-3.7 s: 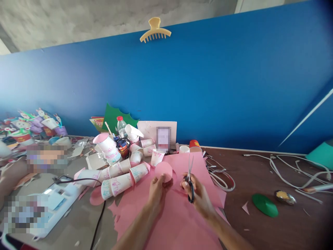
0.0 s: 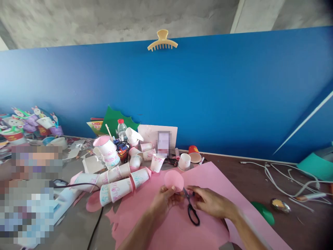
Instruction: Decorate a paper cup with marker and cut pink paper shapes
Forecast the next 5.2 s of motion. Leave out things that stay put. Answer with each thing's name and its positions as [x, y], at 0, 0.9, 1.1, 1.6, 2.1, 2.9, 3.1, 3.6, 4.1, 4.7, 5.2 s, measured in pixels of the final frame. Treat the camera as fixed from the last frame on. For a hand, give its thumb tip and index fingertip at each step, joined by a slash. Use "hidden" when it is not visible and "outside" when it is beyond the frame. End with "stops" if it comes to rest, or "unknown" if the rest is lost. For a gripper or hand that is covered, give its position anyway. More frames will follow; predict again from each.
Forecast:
pink paper circle: [174, 181] [179, 186] [182, 190] [176, 185] [169, 179] [160, 171] [159, 170] [167, 171] [162, 172] stops
black-handled scissors: [190, 203] [191, 195] [191, 195] [191, 195] [191, 195] [191, 195] [191, 195] [191, 195] [191, 195] [190, 199] [195, 199]
white paper cup with marker doodles: [149, 155] [149, 155] [149, 155] [152, 150] [183, 170] [168, 202] [168, 202] [173, 199] stops
white paper cup with pink doodles: [157, 162] [157, 162] [157, 162] [160, 165] [171, 167] stops
left hand: [177, 187]/[180, 192] [178, 189]/[185, 195] [180, 192]/[189, 197] [172, 187]/[183, 193] unknown
right hand: [195, 203]/[185, 188] [186, 164]/[181, 167] [166, 152]/[164, 156] [157, 142]/[157, 146] [184, 163]/[186, 162] [176, 192]/[173, 190] [178, 187]/[175, 184] [173, 172]/[177, 180] [180, 168]/[178, 173] [196, 210]/[191, 196] [205, 209]/[199, 203]

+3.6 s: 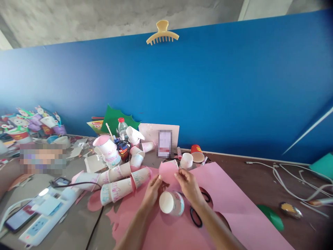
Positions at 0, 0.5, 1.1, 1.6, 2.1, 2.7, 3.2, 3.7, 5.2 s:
pink paper circle: [168, 172] [163, 173] [162, 172] [161, 172] [160, 171] [159, 170] [158, 170] [159, 171] [163, 172]
black-handled scissors: [197, 205] [197, 205] [191, 202] [197, 202] [200, 189] [183, 188] [183, 190] [185, 194] [184, 194]
left hand: [163, 175]/[167, 178] [161, 174]/[160, 177] [161, 174]/[157, 178] [160, 174]/[157, 177] [159, 174]/[156, 178] [160, 173]/[159, 174] [159, 174]/[158, 176] [161, 174]/[161, 177] [161, 173]/[165, 179]
right hand: [174, 173]/[179, 181] [181, 169]/[180, 174] [198, 212]/[193, 197] [207, 211]/[201, 204] [206, 190]/[196, 187] [182, 193]/[179, 189] [182, 196]/[179, 193] [182, 197]/[180, 200] [183, 198]/[177, 198]

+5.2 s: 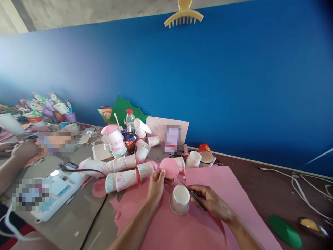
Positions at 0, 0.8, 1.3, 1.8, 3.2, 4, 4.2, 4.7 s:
pink paper circle: [169, 168] [169, 168] [169, 168] [168, 167] [171, 168] [165, 164] [164, 163] [169, 167]
black-handled scissors: [192, 193] [191, 193] [192, 193] [192, 192] [205, 204] [203, 201] [203, 199] [206, 200]
left hand: [167, 168]/[170, 175] [168, 169]/[170, 176] [167, 168]/[170, 176] [166, 168]/[168, 176] [169, 171]/[168, 176] [165, 168]/[163, 169] [165, 168]/[163, 169] [169, 170]/[166, 172]
right hand: [189, 197]/[182, 195] [188, 195]/[182, 197] [188, 195]/[182, 196] [188, 195]/[182, 192] [212, 212]/[204, 203] [208, 205]/[207, 209] [209, 205]/[211, 211] [191, 152]/[191, 150]

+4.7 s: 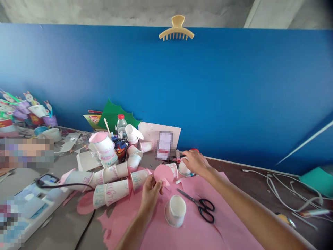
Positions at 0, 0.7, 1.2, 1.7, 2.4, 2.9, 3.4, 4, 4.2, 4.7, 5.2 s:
pink paper circle: [163, 175] [164, 175] [164, 177] [161, 176] [155, 174] [154, 173] [190, 201] [191, 226] stops
white paper cup with marker doodles: [176, 210] [176, 210] [176, 210] [176, 210] [168, 204] [165, 180] stops
pink and white glue stick: [178, 156] [183, 153] [187, 151] [209, 205] [180, 188] [176, 167] [233, 179] [204, 211] [201, 214] [198, 215] [198, 217]
left hand: [164, 178]/[160, 180] [162, 178]/[157, 173] [163, 180]/[156, 172] unknown
right hand: [184, 158]/[183, 156] [176, 156]/[177, 152] [190, 148]/[189, 144] [211, 217]/[208, 197] [167, 215]/[177, 187] [166, 178]/[171, 165] [232, 182]/[229, 174] [203, 212]/[202, 217] [203, 215]/[200, 220] [202, 211]/[197, 215] [200, 211]/[199, 217]

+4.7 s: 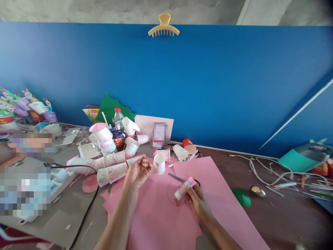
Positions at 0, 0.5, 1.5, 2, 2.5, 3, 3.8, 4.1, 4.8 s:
pink and white glue stick: [185, 188] [185, 190] [186, 189] [186, 189] [184, 189] [184, 192] [197, 182] [186, 189] hidden
left hand: [145, 159]/[145, 159] [125, 148]/[128, 150] [169, 195]/[175, 192] [171, 193]/[173, 196] [175, 200]/[179, 190] [175, 205]/[174, 198] [175, 209]/[178, 196] [176, 209]/[175, 199] [175, 210]/[174, 199]

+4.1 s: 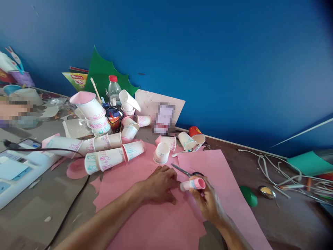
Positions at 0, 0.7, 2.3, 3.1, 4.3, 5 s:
pink paper circle: [182, 194] [182, 194] [182, 194] [182, 194] [182, 194] [178, 183]
pink and white glue stick: [193, 185] hidden [202, 167] hidden [175, 126] [175, 125]
left hand: [178, 204]/[177, 193] [176, 205]/[177, 192] [176, 187]/[177, 181] [171, 182]/[173, 181] [172, 183]/[173, 184] [168, 175]/[168, 177]

